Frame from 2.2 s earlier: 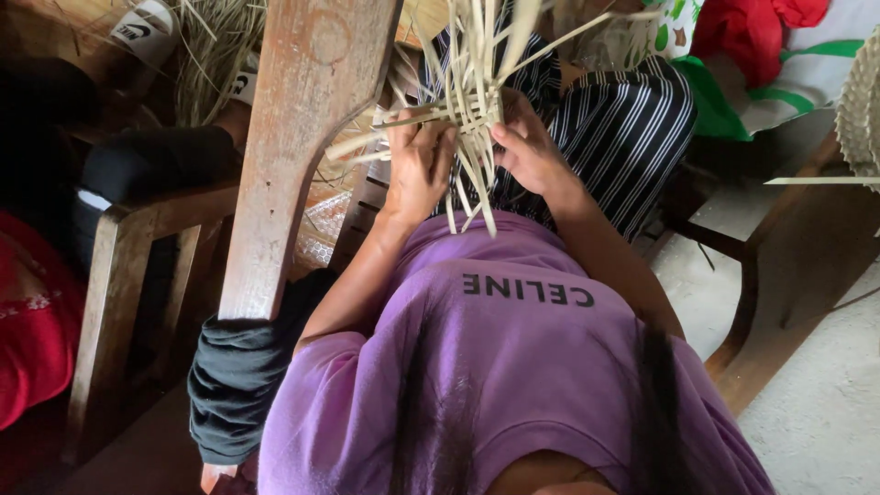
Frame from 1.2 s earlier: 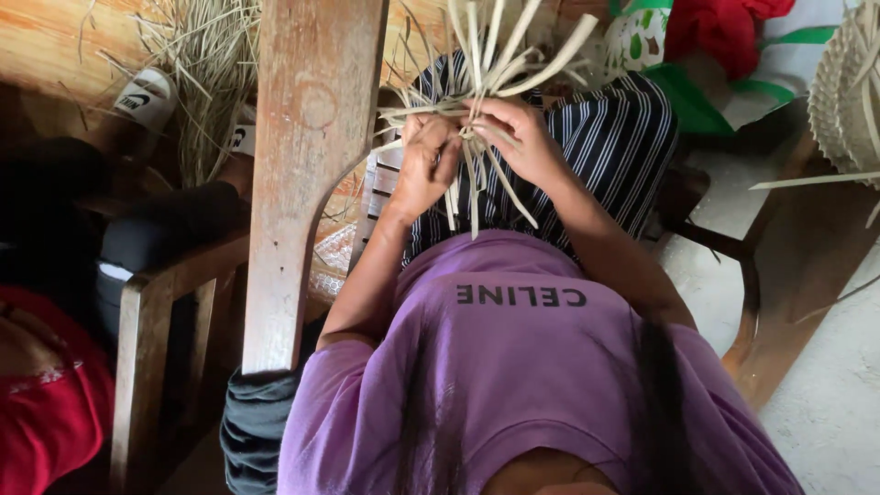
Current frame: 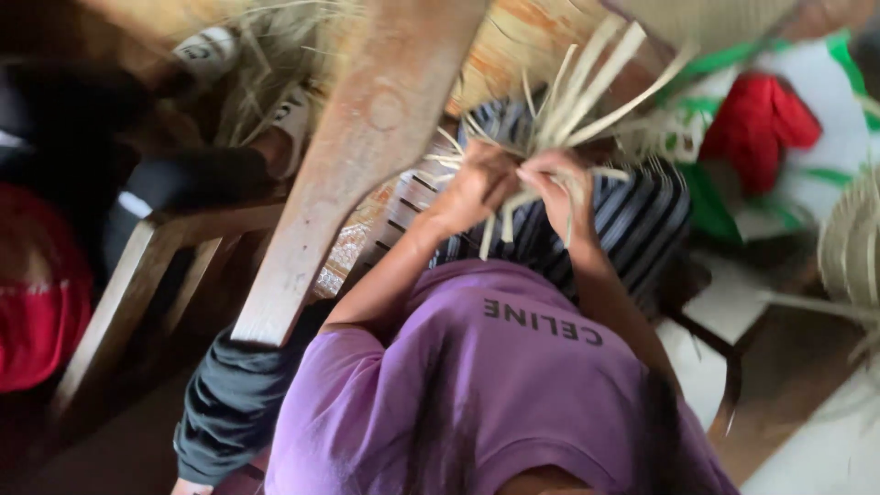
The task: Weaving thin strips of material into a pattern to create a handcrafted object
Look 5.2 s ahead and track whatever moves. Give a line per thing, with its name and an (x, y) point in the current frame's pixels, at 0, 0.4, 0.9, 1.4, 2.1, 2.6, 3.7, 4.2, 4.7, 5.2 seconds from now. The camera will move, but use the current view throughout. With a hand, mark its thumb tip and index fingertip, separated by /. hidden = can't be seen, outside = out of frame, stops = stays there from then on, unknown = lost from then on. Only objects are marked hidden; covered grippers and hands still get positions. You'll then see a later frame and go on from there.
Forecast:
small woven straw piece with loose strips: (533, 159) (517, 170) (518, 172) (523, 177) (520, 177) (520, 180) (508, 189) (505, 181) (511, 189) (508, 180)
left hand: (518, 181)/(512, 186) (507, 178)/(508, 180) (512, 183)/(507, 183) (511, 190)/(511, 190) (510, 193)/(514, 195) (508, 197)/(500, 201) (505, 212)/(493, 211) (488, 198)/(494, 198) (508, 210)/(514, 205) (496, 184)/(492, 201)
right hand: (517, 172)/(523, 165) (508, 193)/(508, 194) (510, 207)/(503, 196) (518, 181)/(529, 172) (509, 197)/(510, 200) (512, 212)/(506, 208) (505, 199)/(506, 191) (510, 179)/(523, 189) (509, 190)/(512, 184) (500, 205)/(495, 206)

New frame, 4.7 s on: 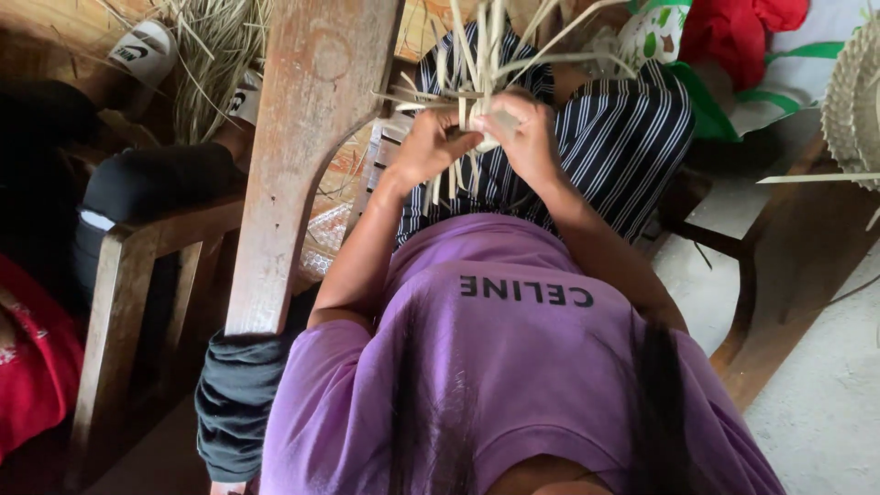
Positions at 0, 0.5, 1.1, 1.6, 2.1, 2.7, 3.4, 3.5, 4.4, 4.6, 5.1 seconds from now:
small woven straw piece with loose strips: (480, 117) (474, 106) (491, 148) (495, 142) (479, 118) (468, 114) (475, 121) (472, 124) (462, 141) (458, 133) (464, 123)
left hand: (481, 141)/(486, 133) (461, 112)/(461, 133) (489, 164)/(477, 172) (493, 156)/(494, 157) (479, 151)/(474, 151) (474, 135)/(461, 127) (475, 146)/(468, 151) (478, 145)/(477, 145) (436, 164)/(453, 114) (377, 170)/(378, 126) (462, 153)/(445, 161)
right hand: (479, 119)/(480, 112) (472, 138)/(466, 139) (500, 142)/(498, 141) (503, 143)/(506, 139) (488, 127)/(494, 124) (477, 149)/(475, 143) (488, 130)/(478, 116) (488, 131)/(484, 122) (486, 138)/(476, 132) (484, 139)/(471, 132) (481, 140)/(496, 112)

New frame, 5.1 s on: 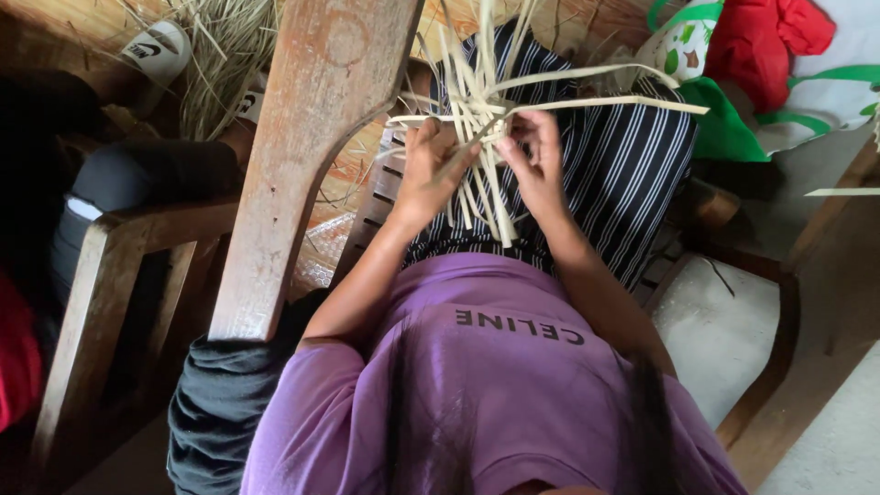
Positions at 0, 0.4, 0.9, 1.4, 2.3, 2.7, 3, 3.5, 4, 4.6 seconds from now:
small woven straw piece with loose strips: (481, 122) (499, 122) (507, 120) (503, 116) (509, 117) (509, 118) (508, 125) (506, 129) (489, 148) (493, 149)
left hand: (478, 153)/(458, 162) (501, 141)/(483, 158) (488, 136)/(487, 135) (480, 127)/(478, 131) (513, 146)/(509, 149) (496, 147)/(498, 145) (489, 144)/(491, 145) (491, 149)/(490, 150) (486, 171)/(480, 170) (479, 161)/(487, 163)
right hand: (499, 141)/(516, 112) (515, 141)/(514, 115) (520, 139)/(531, 101) (538, 129)/(539, 103) (511, 147)/(515, 135) (502, 150)/(506, 148) (489, 156)/(493, 161) (502, 159)/(494, 153) (480, 158)/(489, 157) (483, 169)/(494, 163)

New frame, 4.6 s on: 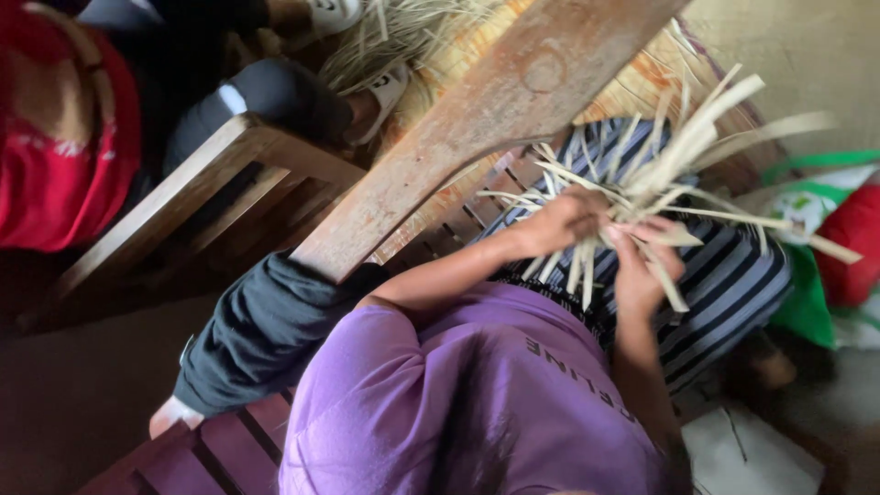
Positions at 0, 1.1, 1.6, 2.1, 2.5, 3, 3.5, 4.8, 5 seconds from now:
small woven straw piece with loose strips: (626, 217) (645, 214) (631, 214) (637, 216) (633, 216) (637, 213) (658, 215) (642, 205) (648, 204)
left hand: (604, 222)/(611, 227) (625, 236)/(616, 237) (603, 227)/(605, 236) (624, 233)/(624, 232) (627, 248)/(623, 245) (612, 237)/(618, 236) (636, 239)/(640, 230) (637, 233)/(625, 218) (631, 226)/(638, 225)
right hand: (608, 230)/(621, 229) (634, 225)/(643, 219) (615, 238)/(614, 238) (622, 246)/(619, 244) (628, 240)/(628, 235) (642, 231)/(644, 220) (666, 238)/(664, 229) (643, 230)/(653, 215) (652, 227)/(653, 216)

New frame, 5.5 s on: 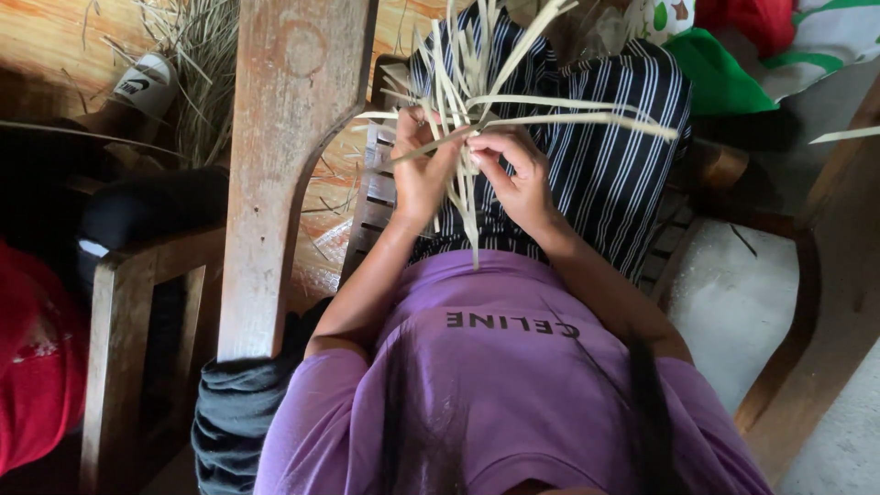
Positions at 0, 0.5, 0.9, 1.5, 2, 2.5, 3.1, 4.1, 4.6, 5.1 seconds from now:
small woven straw piece with loose strips: (462, 127) (458, 130) (450, 128) (467, 143) (483, 131) (497, 123) (512, 124) (502, 116) stops
left hand: (463, 130)/(445, 122) (388, 123)/(417, 126) (418, 182)/(423, 179) (448, 165)/(449, 173) (476, 158)/(466, 166) (477, 149)/(476, 156) (494, 144)/(493, 157) (495, 153)/(493, 158) (481, 149)/(483, 153) (486, 141)/(486, 152)
right hand: (471, 150)/(468, 142) (482, 150)/(466, 141) (483, 153)/(464, 144) (507, 144)/(485, 135) (497, 132)/(498, 105) (530, 122)/(528, 114) (512, 171)/(517, 144) (503, 148)/(505, 146) (496, 161)/(487, 153) (529, 160)/(512, 154)

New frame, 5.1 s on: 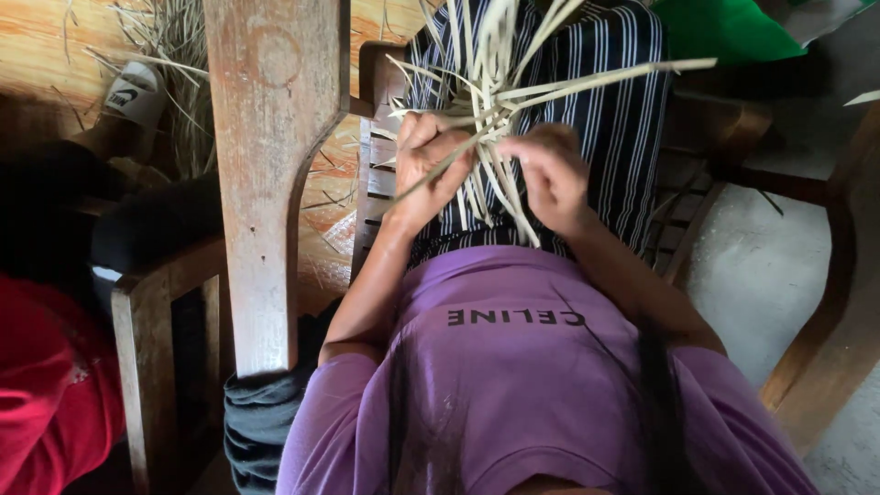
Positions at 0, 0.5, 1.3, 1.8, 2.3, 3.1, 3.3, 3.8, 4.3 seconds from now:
small woven straw piece with loose strips: (488, 117) (492, 107) (475, 107) (480, 110) (468, 108) (483, 111) (490, 115) (489, 118) (473, 112)
left hand: (472, 141)/(473, 152) (480, 144)/(480, 149) (476, 154)/(483, 156) (480, 160)/(485, 162) (457, 149)/(460, 144) (496, 155)/(488, 156) (482, 145)/(479, 158) (481, 144)/(486, 157) (473, 152)/(478, 146)
right hand: (521, 157)/(502, 152) (489, 155)/(493, 159) (485, 137)/(486, 120) (477, 147)/(489, 133) (479, 163)/(483, 158) (499, 150)/(499, 143) (528, 161)/(525, 149) outside outside

